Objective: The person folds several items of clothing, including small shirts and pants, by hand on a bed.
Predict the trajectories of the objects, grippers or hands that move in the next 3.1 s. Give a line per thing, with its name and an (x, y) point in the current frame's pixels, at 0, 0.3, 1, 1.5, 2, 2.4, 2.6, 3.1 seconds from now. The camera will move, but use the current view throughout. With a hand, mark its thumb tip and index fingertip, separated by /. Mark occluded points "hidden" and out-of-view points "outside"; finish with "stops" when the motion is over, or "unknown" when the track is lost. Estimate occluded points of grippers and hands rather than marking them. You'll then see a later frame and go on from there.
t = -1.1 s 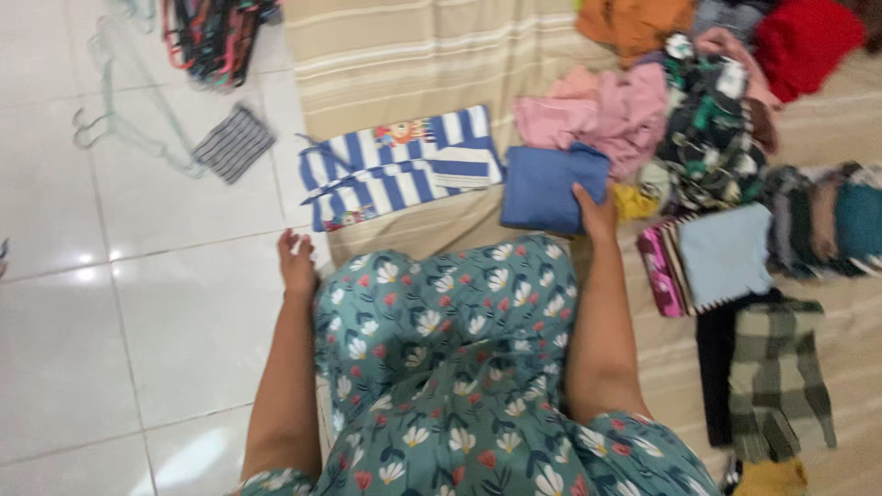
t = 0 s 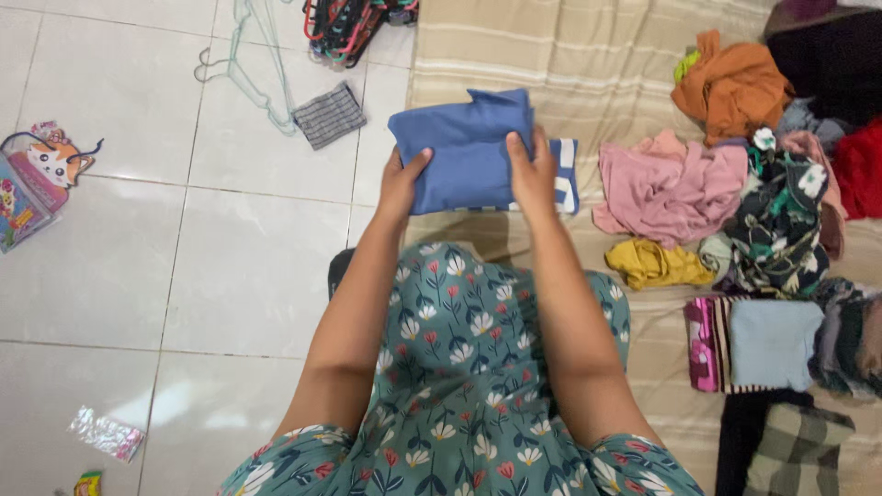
folded plain blue garment: (462, 154) (436, 167) (431, 153) (426, 165) (429, 168) (435, 156) (505, 135) hidden
blue and white striped shirt: (551, 179) (551, 179) (551, 179) (551, 179) (502, 170) (508, 163) (529, 156) (521, 166)
left hand: (426, 156)/(425, 146) (399, 157)/(395, 159) (406, 142)/(392, 122) (437, 151)/(443, 133) (415, 165)/(394, 161) (419, 155)/(413, 149) (512, 156)/(495, 131) (527, 179)/(522, 139)
right hand: (506, 142)/(517, 128) (469, 157)/(481, 155) (453, 135)/(463, 109) (441, 148)/(447, 124) (430, 160)/(453, 120) (431, 173)/(459, 136) (533, 143)/(510, 142) (562, 164)/(558, 168)

